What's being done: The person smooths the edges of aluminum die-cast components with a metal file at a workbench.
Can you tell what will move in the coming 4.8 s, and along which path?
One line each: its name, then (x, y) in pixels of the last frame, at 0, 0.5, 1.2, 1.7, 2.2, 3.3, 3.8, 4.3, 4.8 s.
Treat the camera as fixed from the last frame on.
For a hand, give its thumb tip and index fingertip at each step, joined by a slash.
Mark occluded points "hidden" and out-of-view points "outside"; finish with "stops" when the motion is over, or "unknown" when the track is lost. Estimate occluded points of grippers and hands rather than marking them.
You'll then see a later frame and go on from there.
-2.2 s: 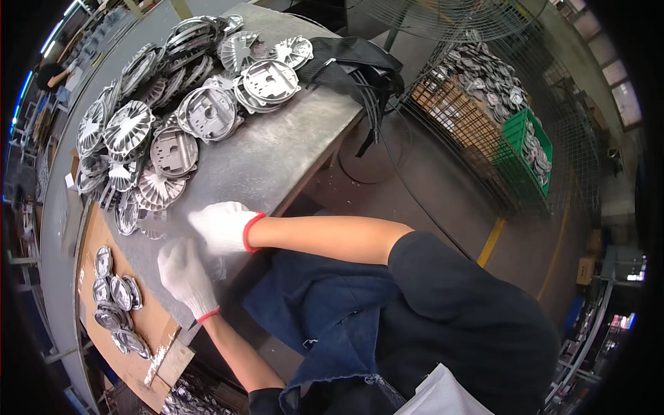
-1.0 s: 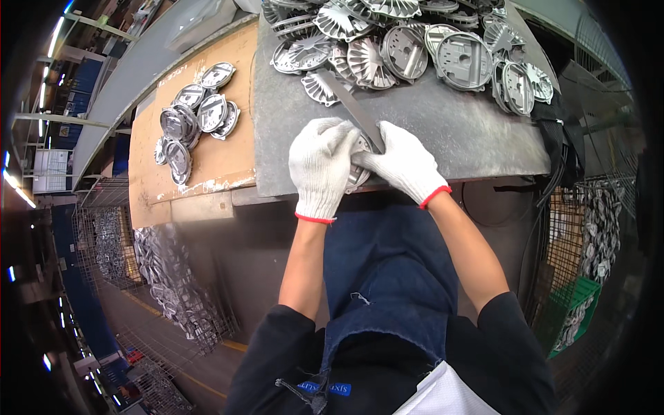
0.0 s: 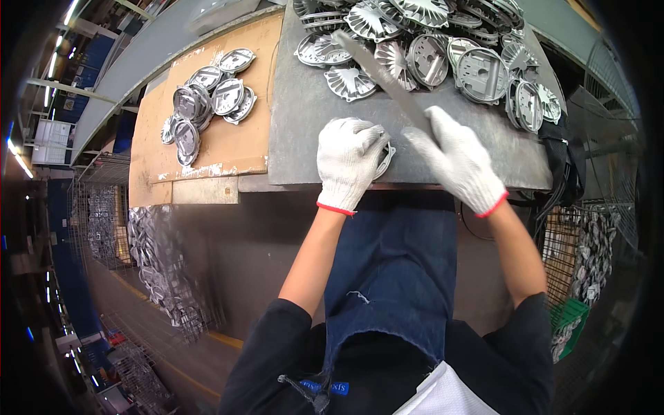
flat metal file: (386, 81) (410, 103) (417, 97) (393, 139) (402, 115) (370, 94) (373, 99) (418, 90) (462, 99)
round aluminum die-cast cover: (373, 156) (374, 155) (373, 154) (375, 157) (375, 154) (364, 158) (222, 89) (216, 76) (216, 76)
round aluminum die-cast cover: (427, 60) (427, 60) (427, 60) (427, 60) (427, 60) (427, 60) (427, 60) (427, 60) (429, 79)
left hand: (381, 140)/(375, 132) (383, 140)/(377, 133) (381, 139)/(376, 131) (383, 138)/(376, 129) (382, 137)/(374, 130) (359, 145)/(349, 142) (192, 92)/(201, 89) (391, 68)/(392, 70) (425, 76)/(419, 77)
right hand: (406, 133)/(427, 130) (427, 170)/(447, 158) (432, 163)/(452, 156) (420, 183)/(441, 167) (423, 176)/(444, 166) (366, 159)/(389, 133) (373, 154)/(392, 142) (396, 144)/(407, 144) (421, 135)/(426, 146)

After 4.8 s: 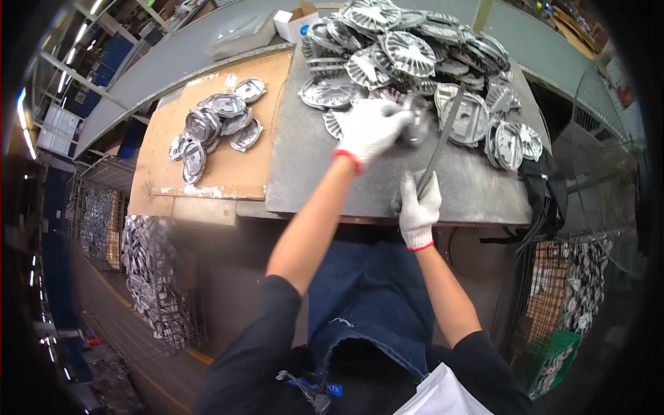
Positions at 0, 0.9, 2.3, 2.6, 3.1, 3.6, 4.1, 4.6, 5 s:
flat metal file: (443, 140) (372, 145) (353, 158) (354, 169) (346, 171) (335, 141) (334, 146) (362, 126) (361, 129)
round aluminum die-cast cover: (413, 121) (329, 185) (336, 189) stops
left hand: (410, 119)/(406, 120) (315, 144)/(315, 142) (341, 167)/(336, 160) (343, 169)/(340, 162) (338, 170)/(334, 162) (341, 171)/(339, 162) (336, 166)/(334, 156) (336, 170)/(334, 165) (340, 171)/(335, 165)
right hand: (404, 173)/(409, 184) (362, 195)/(372, 194) (372, 202)/(391, 190) (376, 207)/(395, 195) (369, 208)/(388, 197) (334, 182)/(358, 175) (333, 184)/(356, 180) (352, 176)/(364, 170) (353, 175)/(364, 172)

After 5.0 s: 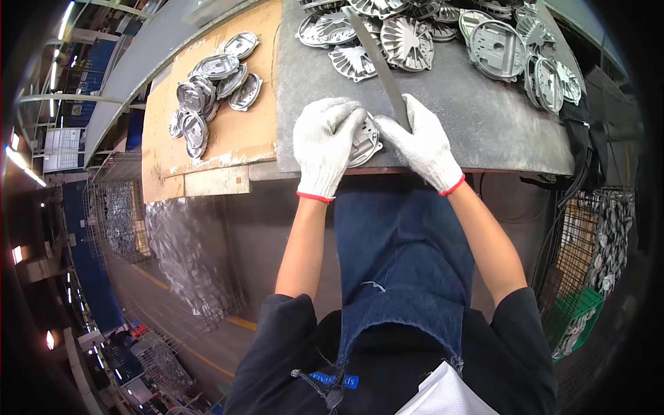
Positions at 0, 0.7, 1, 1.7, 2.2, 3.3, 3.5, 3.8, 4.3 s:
flat metal file: (379, 64) (385, 109) (377, 124) (378, 115) (349, 86) (389, 55) (384, 53) (362, 66) (405, 99)
left hand: (360, 115)/(353, 108) (369, 123)/(364, 114) (366, 122)/(361, 113) (366, 122)/(362, 112) (364, 116)/(359, 108) (362, 117)/(358, 112) (365, 116)/(361, 110) (375, 126)/(374, 117) (374, 126)/(372, 118)
right hand: (376, 119)/(388, 114) (419, 164)/(438, 145) (415, 168)/(432, 147) (413, 164)/(431, 149) (360, 130)/(383, 119) (390, 108)/(394, 115) (390, 108)/(395, 113) (392, 138)/(414, 121) (429, 156)/(447, 141)

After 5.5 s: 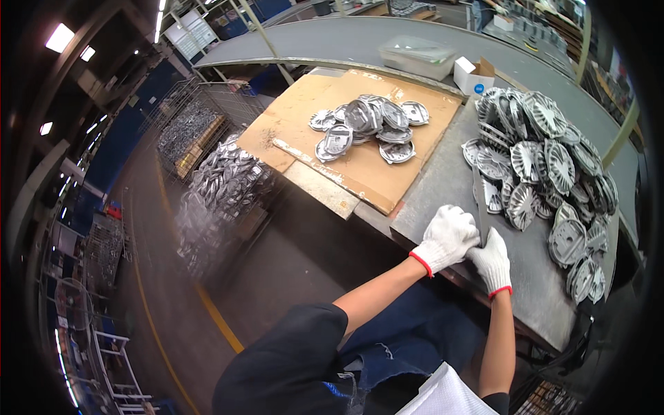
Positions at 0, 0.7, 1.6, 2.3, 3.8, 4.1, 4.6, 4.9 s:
flat metal file: (480, 202) (478, 207) (473, 207) (477, 210) (558, 246) (558, 244) (554, 237) (549, 236)
round aluminum die-cast cover: (464, 241) (466, 246) (436, 235) (366, 96) (381, 89) stops
round aluminum die-cast cover: (568, 242) (568, 242) (568, 242) (568, 242) (508, 216) (462, 239) (458, 243) (458, 244)
left hand: (474, 240)/(471, 236) (477, 241)/(472, 239) (460, 207)/(454, 206) (391, 115)/(391, 118) (503, 234)/(500, 236) (437, 263)/(438, 255) (451, 222)/(445, 220) (451, 211)/(442, 211)
right hand: (467, 245)/(480, 240) (467, 244)/(479, 246) (456, 242)/(470, 245) (463, 248)/(475, 249) (526, 262)/(528, 264) (526, 262)/(526, 267) (521, 260)/(522, 267) (516, 258)/(519, 261)

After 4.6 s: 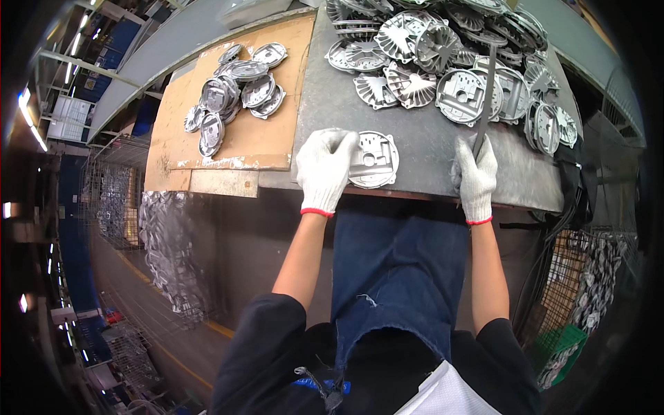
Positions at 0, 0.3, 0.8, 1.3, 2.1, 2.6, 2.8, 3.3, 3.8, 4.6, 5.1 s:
flat metal file: (487, 99) (481, 100) (437, 102) (387, 109) (391, 120) (378, 113) (385, 133) (380, 114) (382, 116) (401, 99) (416, 118)
left hand: (354, 141)/(349, 141) (349, 130)/(341, 134) (356, 129)/(349, 125) (363, 138)/(357, 132) (368, 140)/(362, 133) (367, 139)/(359, 132) (367, 139)/(359, 133) (386, 147)/(383, 140) (375, 120)/(371, 114) (386, 155)/(385, 145) (389, 154)/(388, 145)
right hand: (459, 140)/(465, 146) (452, 141)/(459, 141) (417, 147)/(426, 150) (393, 173)/(417, 166) (406, 176)/(428, 166) (406, 180)/(426, 170) (404, 180)/(423, 171) (376, 157)/(397, 150) (386, 165)/(403, 153) (412, 168)/(428, 160) (428, 191)/(447, 178)

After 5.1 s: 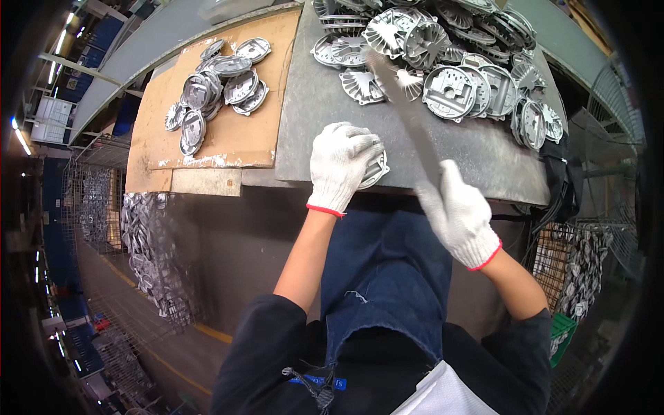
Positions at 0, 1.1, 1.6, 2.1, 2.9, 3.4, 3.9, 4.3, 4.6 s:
flat metal file: (405, 114) (367, 113) (382, 133) (409, 101) (395, 148) (403, 126) (380, 138) (368, 102) (371, 103)
round aluminum die-cast cover: (366, 164) (361, 165) (364, 159) (363, 160) (367, 161) (366, 156) (360, 154) (376, 149) (376, 151)
left hand: (376, 150)/(374, 141) (378, 148)/(373, 142) (377, 116)/(373, 108) (373, 144)/(369, 139) (381, 154)/(378, 149) (380, 154)/(377, 149) (377, 163)/(377, 152) (381, 146)/(377, 149) (385, 150)/(380, 150)
right hand: (416, 187)/(435, 174) (366, 157)/(388, 145) (370, 160)/(391, 150) (401, 158)/(413, 149) (415, 196)/(432, 181) (416, 194)/(435, 183) (392, 177)/(414, 166) (379, 151)/(389, 136) (385, 150)/(388, 138)

